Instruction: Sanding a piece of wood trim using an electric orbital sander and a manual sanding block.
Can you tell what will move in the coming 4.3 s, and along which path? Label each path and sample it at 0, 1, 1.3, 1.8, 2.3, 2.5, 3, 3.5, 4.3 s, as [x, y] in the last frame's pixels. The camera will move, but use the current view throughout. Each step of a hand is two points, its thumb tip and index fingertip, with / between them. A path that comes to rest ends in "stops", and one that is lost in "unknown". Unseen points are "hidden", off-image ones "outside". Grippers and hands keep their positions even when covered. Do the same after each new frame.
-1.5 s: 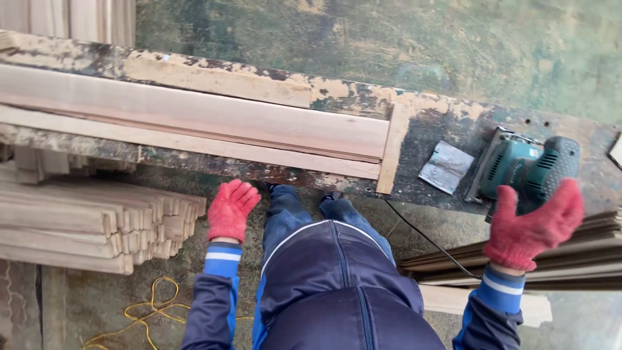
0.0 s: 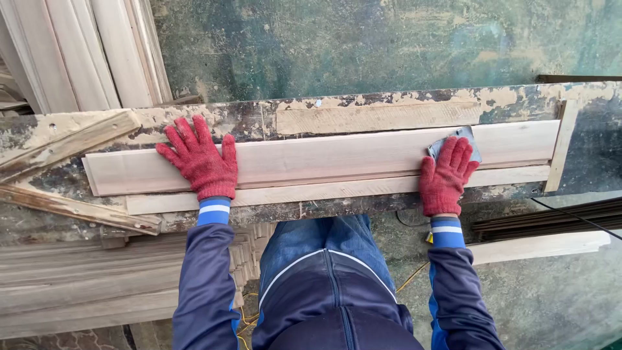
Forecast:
gray-blue sandpaper pad: [454, 148] [375, 135] [347, 139] [432, 132] [540, 139] [470, 139] [518, 132] [543, 146] [518, 149]
left hand: [231, 136]/[196, 115] [234, 134]/[203, 113] [233, 133]/[201, 111] [234, 129]/[202, 110] [241, 129]/[210, 107] [326, 123]/[303, 103] [362, 128]/[330, 111] [360, 128]/[335, 108] [361, 127]/[336, 108]
right hand: [412, 158]/[441, 135] [344, 167]/[356, 133] [316, 173]/[333, 136] [393, 147]/[425, 122] [498, 146]/[527, 128] [433, 163]/[468, 131] [471, 157]/[508, 126] [501, 167]/[538, 140] [480, 173]/[512, 144]

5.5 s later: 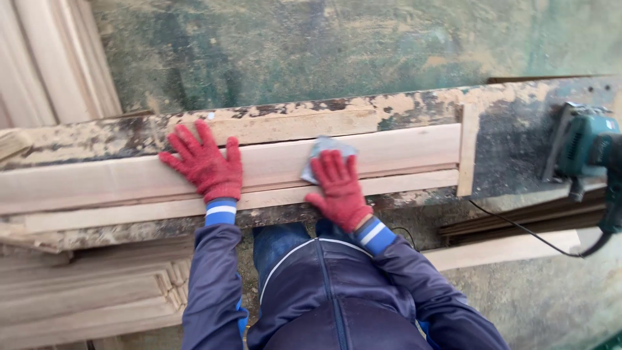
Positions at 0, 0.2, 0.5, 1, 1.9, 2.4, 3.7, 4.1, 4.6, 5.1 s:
gray-blue sandpaper pad: [328, 160] [303, 165] [368, 164] [181, 184] [101, 195] [86, 181] outside [227, 172] [236, 169] [184, 184]
left hand: [238, 141]/[201, 121] [231, 138]/[194, 120] [131, 179]/[80, 183] [4, 220]/outside [8, 220]/outside [4, 214]/outside outside [11, 204]/outside [28, 198]/outside [43, 204]/outside
right hand: [310, 197]/[319, 157] [296, 206]/[291, 169] [352, 201]/[356, 162] [175, 236]/[178, 187] [85, 240]/[102, 192] [77, 221]/[75, 181] outside [199, 191]/[214, 161] [216, 189]/[222, 161] [172, 211]/[165, 181]

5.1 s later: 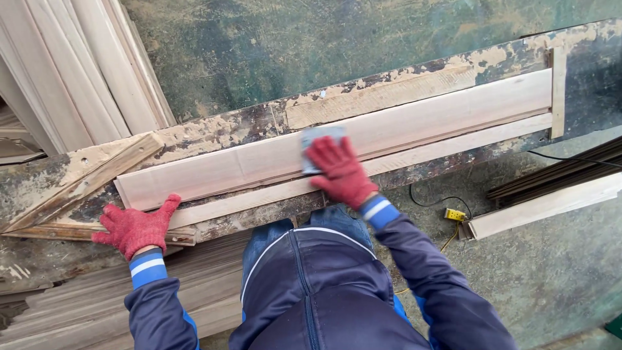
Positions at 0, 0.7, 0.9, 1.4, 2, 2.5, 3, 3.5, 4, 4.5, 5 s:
gray-blue sandpaper pad: [324, 149] [390, 142] [298, 164] [316, 148] [328, 160] [132, 188] [387, 133] [469, 110] [403, 121] [406, 124] [465, 116]
left hand: [179, 198]/[119, 211] [172, 199]/[114, 213] [169, 200]/[108, 212] [163, 203]/[92, 212] [147, 232]/[127, 218] [141, 233]/[128, 211] [142, 192]/[114, 197] [249, 132]/[216, 109] stops
right hand: [311, 179]/[310, 148] [366, 168]/[374, 137] [288, 200]/[285, 163] [295, 195]/[302, 150] [306, 202]/[311, 163] [141, 227]/[122, 196] [353, 147]/[374, 125] [436, 124]/[454, 104] [385, 146]/[396, 114] [387, 147]/[404, 112] [440, 132]/[461, 110]

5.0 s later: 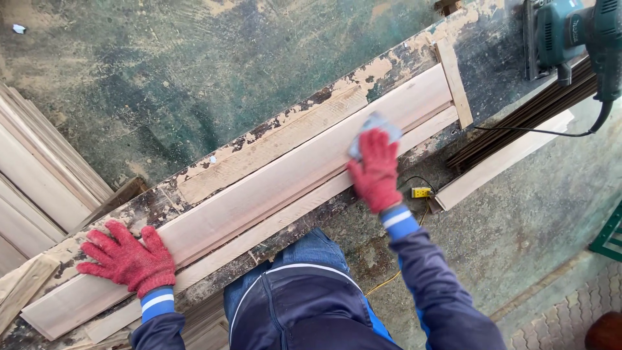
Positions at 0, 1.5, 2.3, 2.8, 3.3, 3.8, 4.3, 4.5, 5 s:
gray-blue sandpaper pad: [374, 137] [382, 97] [255, 215] [179, 284] outside outside [126, 288] [73, 316] [194, 239]
long pale wood trim board: [258, 194] [258, 194] [272, 190] [207, 274] [166, 301] [186, 282] [198, 256] [211, 252] [202, 258]
left hand: [150, 230]/[110, 221] [152, 229]/[109, 223] [70, 286]/[73, 288] outside outside outside outside outside outside
right hand: [353, 160]/[370, 131] [357, 120]/[376, 92] [254, 235]/[244, 216] [183, 305]/[171, 295] outside outside [116, 306]/[107, 273] [75, 334]/[52, 308] [184, 257]/[178, 228]

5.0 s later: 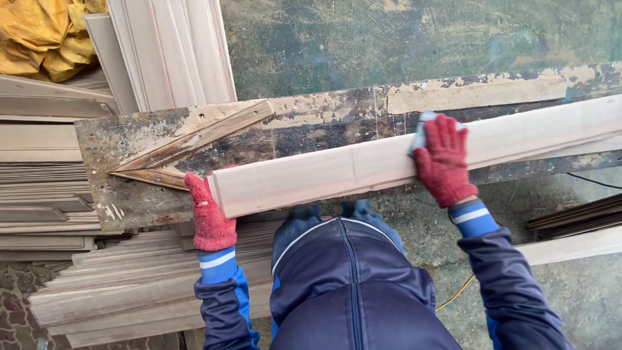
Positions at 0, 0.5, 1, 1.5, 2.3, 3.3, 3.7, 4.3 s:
gray-blue sandpaper pad: [434, 136] [403, 158] [427, 161] [346, 175] [383, 160] [409, 159] [462, 150] [430, 155]
left hand: [184, 173]/[219, 163] [178, 175]/[217, 163] [209, 176]/[221, 177] [246, 196]/[236, 199] [325, 167]/[297, 148] stops
right hand: [410, 152]/[421, 124] [380, 188]/[383, 155] [403, 185]/[408, 154] [343, 201]/[335, 171] [373, 181]/[368, 155] [398, 183]/[392, 160] [443, 172]/[441, 147] [418, 179]/[411, 156]

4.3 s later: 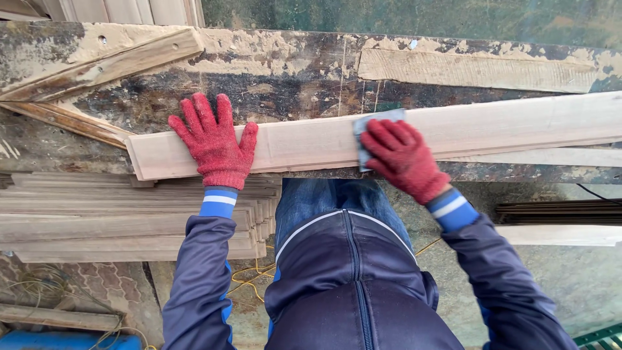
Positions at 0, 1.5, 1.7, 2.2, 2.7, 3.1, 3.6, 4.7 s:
gray-blue sandpaper pad: [380, 139] [454, 123] [501, 121] [402, 127] [510, 118] [458, 116] [458, 116] [531, 125]
long pale wood trim board: [389, 136] [388, 129] [389, 129] [402, 133] [397, 132] [395, 130] [400, 134] [422, 134]
left hand: [253, 124]/[222, 97] [239, 115]/[218, 85] [262, 106]/[243, 77] [345, 97]/[318, 72] [346, 97]/[318, 72] [344, 96]/[316, 73] [346, 103]/[323, 78] [386, 105]/[367, 82]
right hand: [360, 165]/[358, 135] [423, 149]/[433, 114] [475, 145]/[487, 111] [397, 158]/[392, 124] [476, 145]/[486, 113] [431, 145]/[439, 104] [439, 141]/[449, 103] [507, 139]/[523, 108]

